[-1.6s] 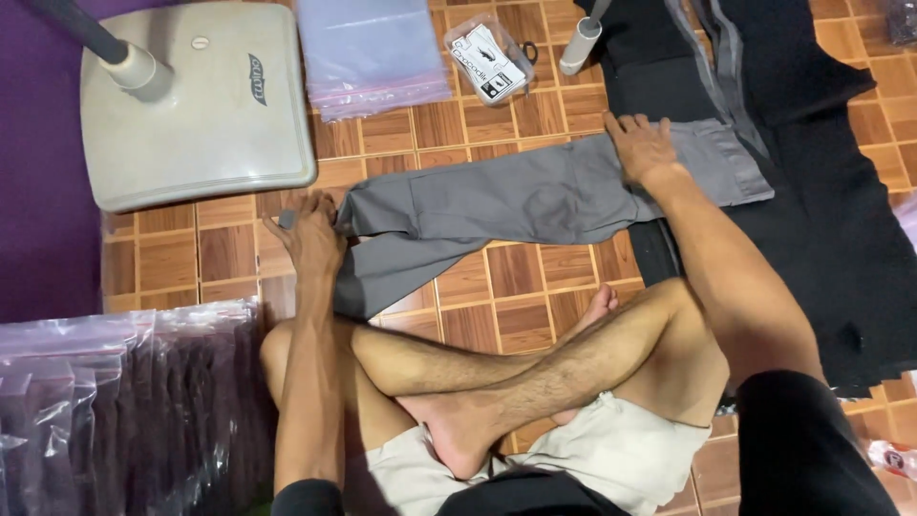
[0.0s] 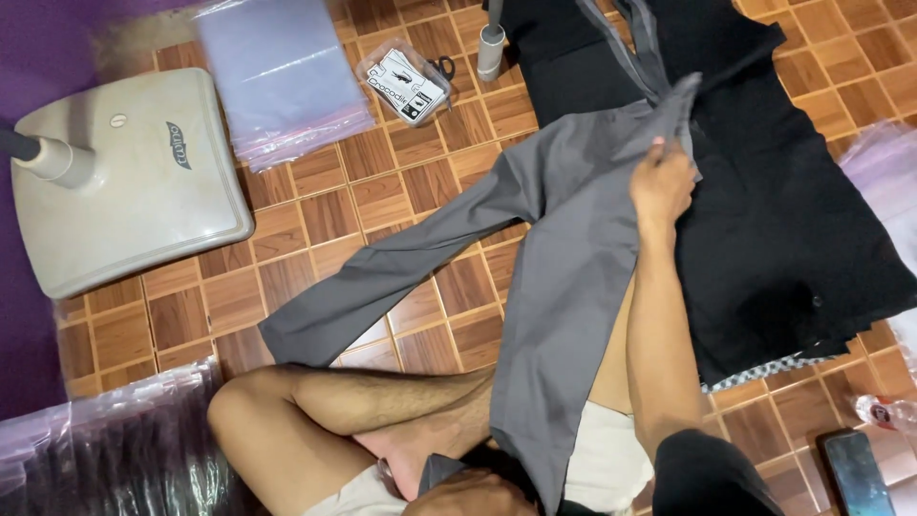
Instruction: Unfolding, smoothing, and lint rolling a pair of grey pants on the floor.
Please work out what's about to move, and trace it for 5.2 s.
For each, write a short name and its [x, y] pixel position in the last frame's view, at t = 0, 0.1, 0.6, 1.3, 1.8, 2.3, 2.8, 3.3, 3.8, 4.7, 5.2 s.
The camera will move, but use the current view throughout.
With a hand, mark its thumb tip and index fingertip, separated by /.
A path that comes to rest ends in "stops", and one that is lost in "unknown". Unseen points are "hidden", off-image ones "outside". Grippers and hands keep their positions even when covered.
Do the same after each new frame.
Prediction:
grey pants: [559, 236] [561, 235] [410, 381] [397, 283] [355, 310] [327, 338] [195, 349] [199, 232] [249, 287] [249, 303] [322, 295]
left hand: outside [509, 511]/[526, 494] [415, 328]/[330, 247] [433, 341]/[419, 305] [268, 316]/[289, 290] [302, 459]/[441, 402] outside outside [16, 336]/[58, 343] [127, 350]/[42, 339] [69, 361]/[49, 364]
right hand: [658, 143]/[664, 150] [695, 137]/[681, 139] [490, 456]/[461, 459] [409, 168]/[394, 149] [383, 369]/[377, 297] [437, 261]/[463, 215] [490, 255]/[503, 201] [487, 204]/[465, 150] [435, 259]/[428, 205] [476, 261]/[481, 244] [547, 182]/[554, 157]

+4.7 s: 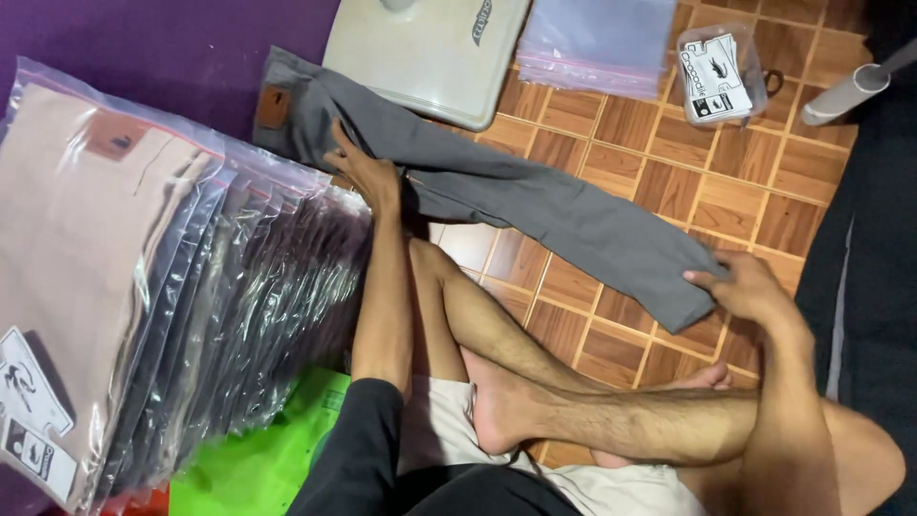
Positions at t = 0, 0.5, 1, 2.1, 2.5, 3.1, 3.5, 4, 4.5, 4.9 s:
grey pants: [480, 186] [555, 222] [549, 220] [541, 143] [546, 154] [512, 147] [519, 146] [514, 158] [522, 159] [527, 155]
left hand: [376, 164]/[339, 119] [356, 150]/[348, 144] [378, 109]/[361, 81] [380, 67]/[364, 50] [490, 174]/[483, 169] [464, 144]/[464, 134] [505, 157]/[505, 152] [541, 183]/[558, 167] [600, 259]/[610, 219] [578, 196]/[558, 185]
right hand: [694, 281]/[706, 268] [852, 258]/[891, 239] [792, 291]/[821, 286] [720, 280]/[750, 263] [803, 246]/[812, 225] [809, 276]/[805, 274] [739, 269]/[731, 260] [857, 257]/[883, 252] [764, 279]/[765, 275] [770, 248]/[807, 237]

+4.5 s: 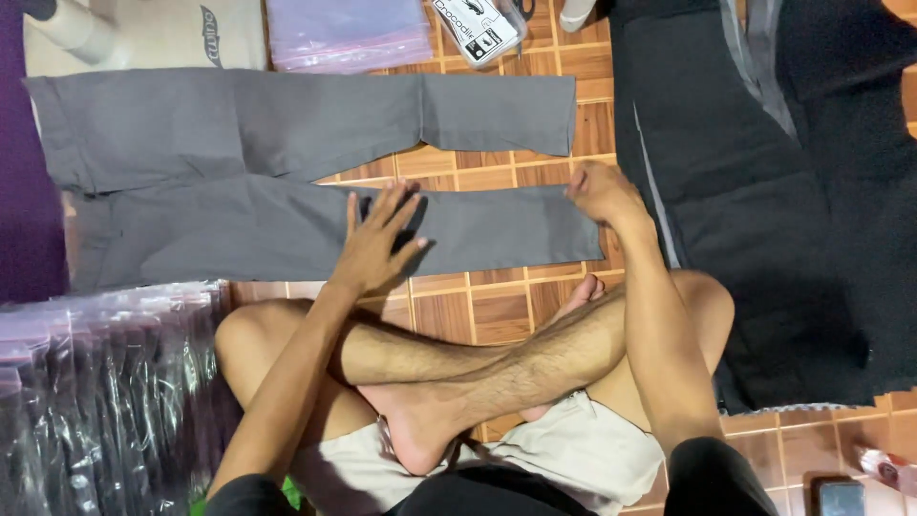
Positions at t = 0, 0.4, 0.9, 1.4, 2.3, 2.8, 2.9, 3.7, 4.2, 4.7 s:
grey pants: [301, 172] [311, 166] [311, 182] [355, 184] [304, 173] [305, 174] [306, 170] [310, 177] [312, 170] [315, 165]
left hand: [423, 242]/[418, 198] [381, 186]/[361, 180] [396, 187]/[386, 165] [426, 214]/[410, 163] [445, 206]/[432, 155] [439, 196]/[441, 176] [436, 199]/[439, 175] [438, 212]/[440, 183] [451, 236]/[446, 170] [451, 234]/[451, 181]
right hand: [573, 198]/[574, 193] [570, 167]/[596, 144] [557, 187]/[570, 176] [573, 209]/[596, 186] [520, 165]/[546, 124] [567, 142]/[568, 128] [566, 140]/[569, 127] [573, 164]/[590, 145] [584, 184]/[619, 162] [607, 194]/[617, 188]

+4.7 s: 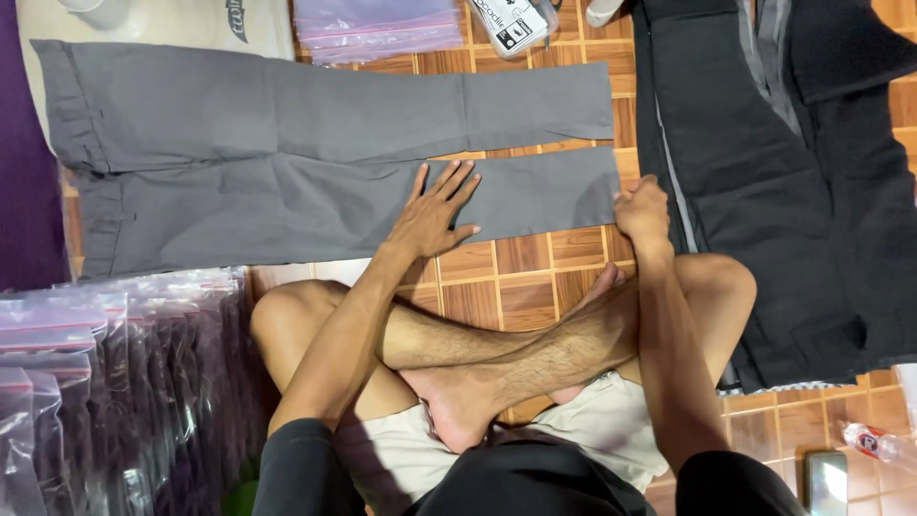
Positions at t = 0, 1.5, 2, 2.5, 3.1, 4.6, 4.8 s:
white lint roller with grey handle: [605, 10] [620, 58] [481, 212] [553, 190] [627, 182] [622, 179] [515, 218]
left hand: [476, 231]/[478, 179] [474, 233]/[473, 169] [471, 239]/[459, 168] [471, 239]/[459, 169] [473, 240]/[457, 168] [468, 254]/[453, 165] [467, 251]/[452, 163]
right hand: [623, 196]/[632, 191] [623, 126]/[664, 107] [490, 269]/[502, 254] [558, 250]/[563, 242] [612, 232]/[625, 228] [593, 246]/[620, 227] [520, 290]/[526, 275]

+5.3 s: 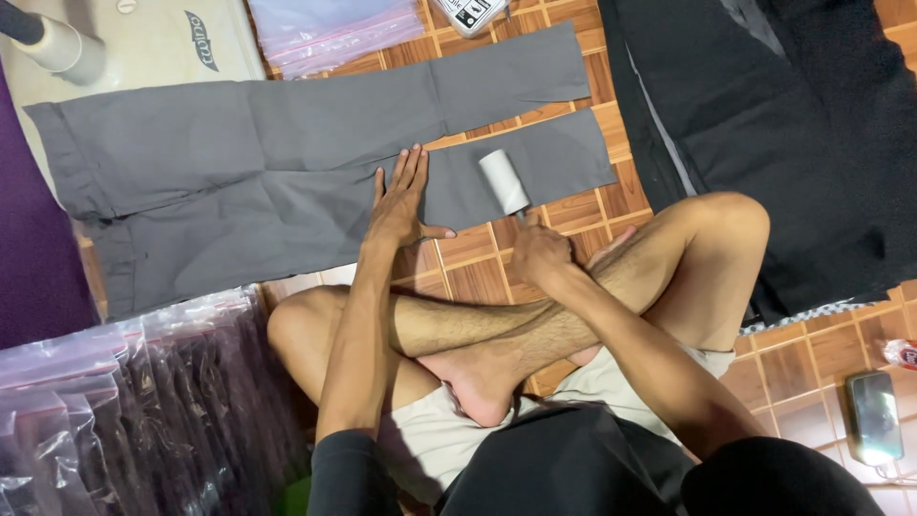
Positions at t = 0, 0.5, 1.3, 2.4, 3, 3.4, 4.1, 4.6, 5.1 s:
white lint roller with grey handle: [506, 188] [612, 164] [443, 111] [529, 92] [438, 114] [566, 80] [429, 97] [573, 52] [545, 60]
left hand: [453, 238]/[424, 153] [457, 233]/[425, 152] [448, 199]/[429, 150] stops
right hand: [521, 247]/[535, 235] [574, 216]/[592, 218] [460, 179]/[465, 156] [537, 169]/[534, 125] [452, 194]/[444, 144] [565, 158]/[566, 114] [462, 164]/[449, 128] [587, 129]/[581, 89] [554, 138]/[551, 98]

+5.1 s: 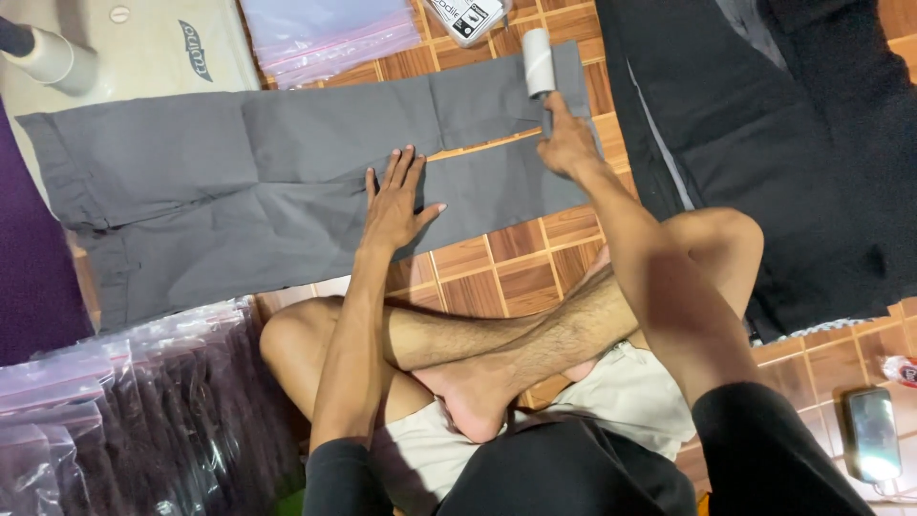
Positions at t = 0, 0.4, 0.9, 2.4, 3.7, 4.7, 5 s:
white lint roller with grey handle: [540, 67] [431, 92] [418, 97] [402, 126] [504, 118] [507, 103] [540, 89]
left hand: [442, 208]/[417, 157] [442, 209]/[419, 158] [443, 209]/[418, 160] [411, 197]/[389, 149] [460, 218]/[451, 173] [455, 222]/[433, 169] [455, 223]/[433, 169]
right hand: [549, 145]/[546, 105] [442, 167]/[436, 122] [440, 168]/[432, 125] [416, 194]/[415, 163] [526, 182]/[524, 153] [521, 165]/[520, 141] [536, 155]/[541, 128]

